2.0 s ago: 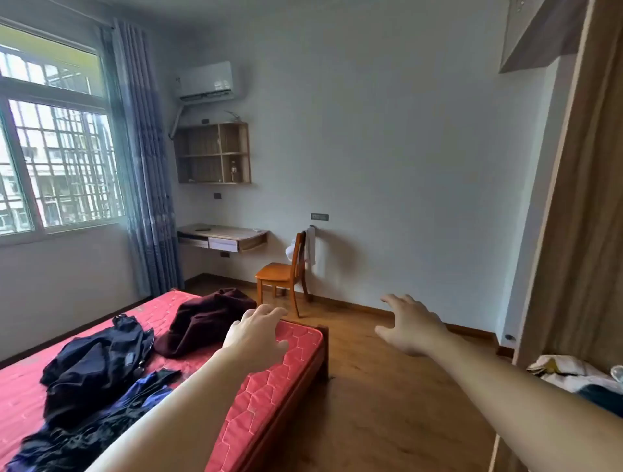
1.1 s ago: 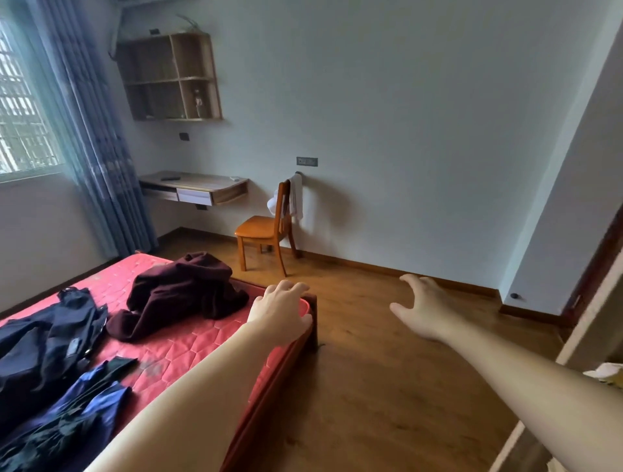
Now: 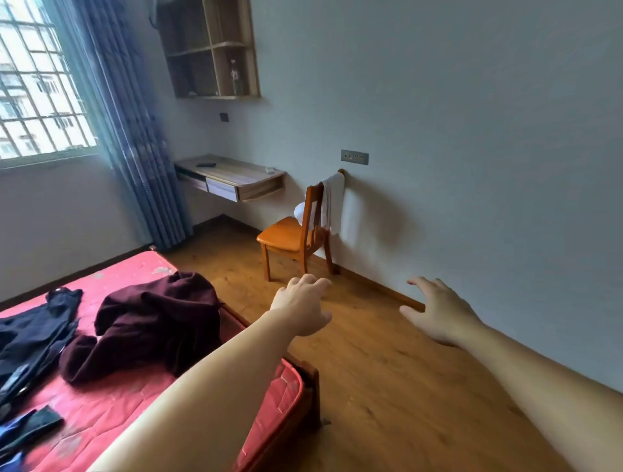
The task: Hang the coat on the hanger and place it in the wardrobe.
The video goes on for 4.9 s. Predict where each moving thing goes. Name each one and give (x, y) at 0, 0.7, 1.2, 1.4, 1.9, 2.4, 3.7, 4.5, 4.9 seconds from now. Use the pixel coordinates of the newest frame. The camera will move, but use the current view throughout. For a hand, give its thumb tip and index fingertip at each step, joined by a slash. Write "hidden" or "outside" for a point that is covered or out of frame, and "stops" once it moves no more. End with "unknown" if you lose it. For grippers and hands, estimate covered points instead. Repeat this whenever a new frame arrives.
maroon zip coat with black lining: (148, 326) (148, 326) (148, 326) (148, 326) (148, 326) (148, 326) (125, 287) (128, 264) (144, 259)
left hand: (331, 310)/(331, 277) (289, 227)/(280, 216) (270, 211)/(260, 210) (243, 215)/(230, 215) (178, 246)/(162, 251) (178, 280)/(163, 296) (85, 211)/(80, 225) (134, 196)/(110, 195) (98, 184)/(110, 180)
right hand: (399, 302)/(407, 276) (329, 218)/(329, 209) (296, 200)/(292, 193) (262, 199)/(256, 193) (197, 223)/(188, 221) (185, 260)/(179, 262) (163, 232)/(129, 228) (89, 184)/(81, 187) (130, 181)/(109, 178)

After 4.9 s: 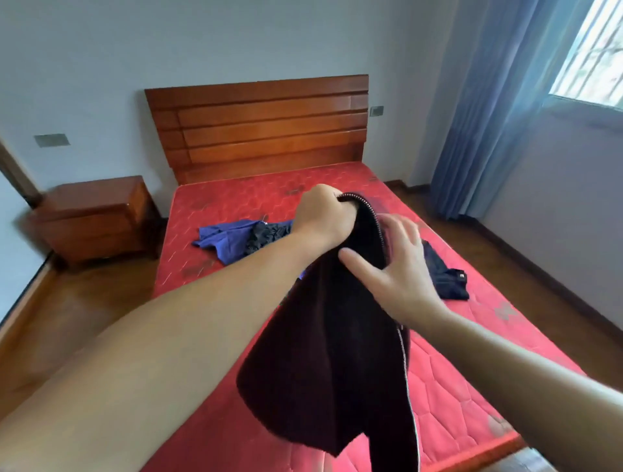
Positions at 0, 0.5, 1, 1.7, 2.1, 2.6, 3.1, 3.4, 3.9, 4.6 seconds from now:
maroon zip coat with black lining: (336, 336) (333, 298) (323, 257) (257, 335) (283, 325) (257, 364) (279, 270) (288, 276) (222, 314) (200, 304)
left hand: (341, 205)/(336, 214) (301, 172)/(299, 187) (230, 141)/(258, 168) (228, 57)/(238, 107) (109, 105)/(113, 156) (219, 92)/(186, 141) (210, 277)/(207, 269) (127, 179)/(149, 176) (176, 203)/(171, 172) outside
right hand: (346, 248)/(370, 215) (382, 187)/(397, 208) (315, 82)/(333, 89) (274, 268)/(264, 269) (289, 133)/(281, 138) (241, 162)/(242, 178) (276, 30)/(261, 42) (342, 139)/(349, 80) (266, 140)/(274, 140) (216, 143)/(235, 166)

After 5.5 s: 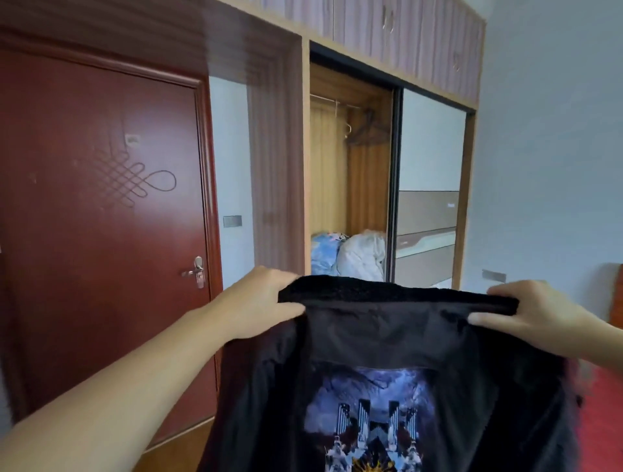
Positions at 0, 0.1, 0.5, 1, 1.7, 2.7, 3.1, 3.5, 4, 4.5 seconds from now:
maroon zip coat with black lining: (389, 375) (359, 356) (321, 287) (334, 241) (358, 216) (308, 180) (313, 180) (313, 183) (311, 183) (317, 194)
pink wire hanger: (340, 126) (340, 126) (340, 126) (340, 126) (340, 126) (340, 126) (340, 126) (339, 127) (338, 127) (323, 173)
left hand: (301, 306)/(299, 308) (284, 304)/(273, 307) (277, 243)/(271, 258) (309, 208)/(304, 224) (342, 193)/(336, 199) (308, 155)/(304, 160) (313, 163)/(310, 168) (314, 166)/(310, 170) (313, 166)/(308, 171) (319, 171)/(315, 175)
right hand: (465, 320)/(483, 320) (421, 292)/(445, 305) (356, 249)/(373, 266) (357, 213)/(365, 226) (377, 205)/(383, 215) (321, 179)/(323, 187) (328, 137)/(329, 133) unknown

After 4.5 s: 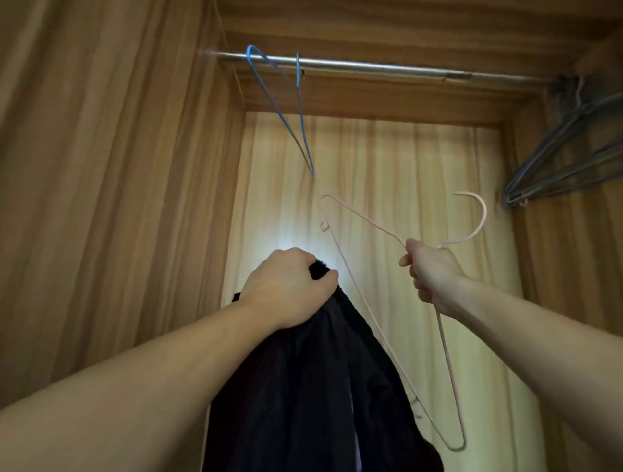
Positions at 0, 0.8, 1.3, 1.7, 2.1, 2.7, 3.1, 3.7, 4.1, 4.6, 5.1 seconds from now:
pink wire hanger: (399, 282) (580, 447) outside hidden hidden hidden hidden hidden hidden hidden hidden
right hand: (409, 249)/(399, 266) (607, 396)/(579, 401) unknown

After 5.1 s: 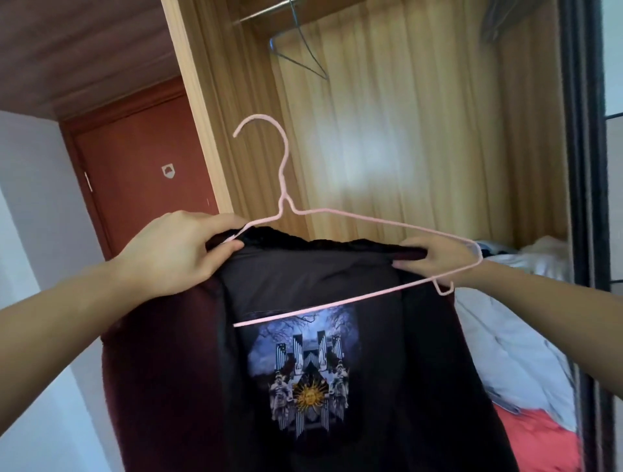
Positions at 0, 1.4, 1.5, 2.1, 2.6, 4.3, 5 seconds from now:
maroon zip coat with black lining: (302, 360) (323, 359) (324, 355) (345, 347) (409, 310) (417, 82) (416, 71)
pink wire hanger: (297, 238) (320, 261) (322, 258) (331, 256) (370, 215) (386, 7) (389, 9)
left hand: (241, 243)/(252, 226) (274, 259)/(288, 246) (279, 257)/(290, 243) (270, 283)/(281, 255) (336, 213)/(340, 208) (403, 82)/(397, 63) (402, 71)/(396, 55)
right hand: (391, 263)/(391, 261) (364, 265)/(365, 258) (338, 259)/(343, 258) (320, 243)/(334, 251) (371, 201)/(381, 208) outside outside

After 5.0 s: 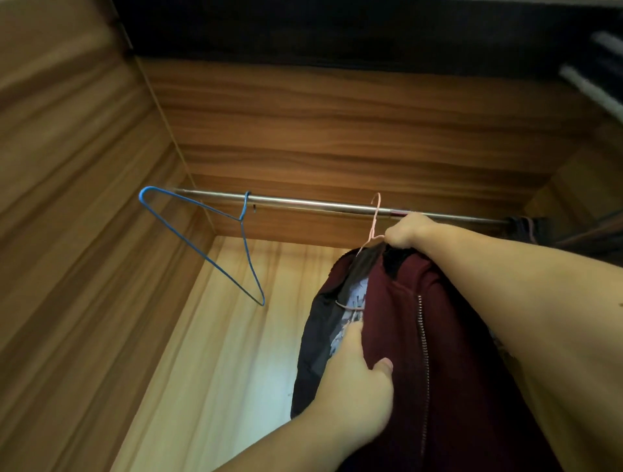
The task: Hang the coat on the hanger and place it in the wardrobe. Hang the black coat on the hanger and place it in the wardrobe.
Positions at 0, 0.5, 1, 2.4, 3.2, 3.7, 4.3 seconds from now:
maroon zip coat with black lining: (409, 360) (423, 386) (446, 362) outside hidden hidden hidden
pink wire hanger: (370, 248) (373, 263) (382, 257) (402, 254) hidden hidden hidden
left hand: (383, 350)/(375, 313) (405, 387)/(392, 355) (453, 396)/(454, 386) outside unknown
right hand: (389, 233)/(397, 236) (387, 252)/(401, 248) (431, 235)/(435, 235) outside unknown

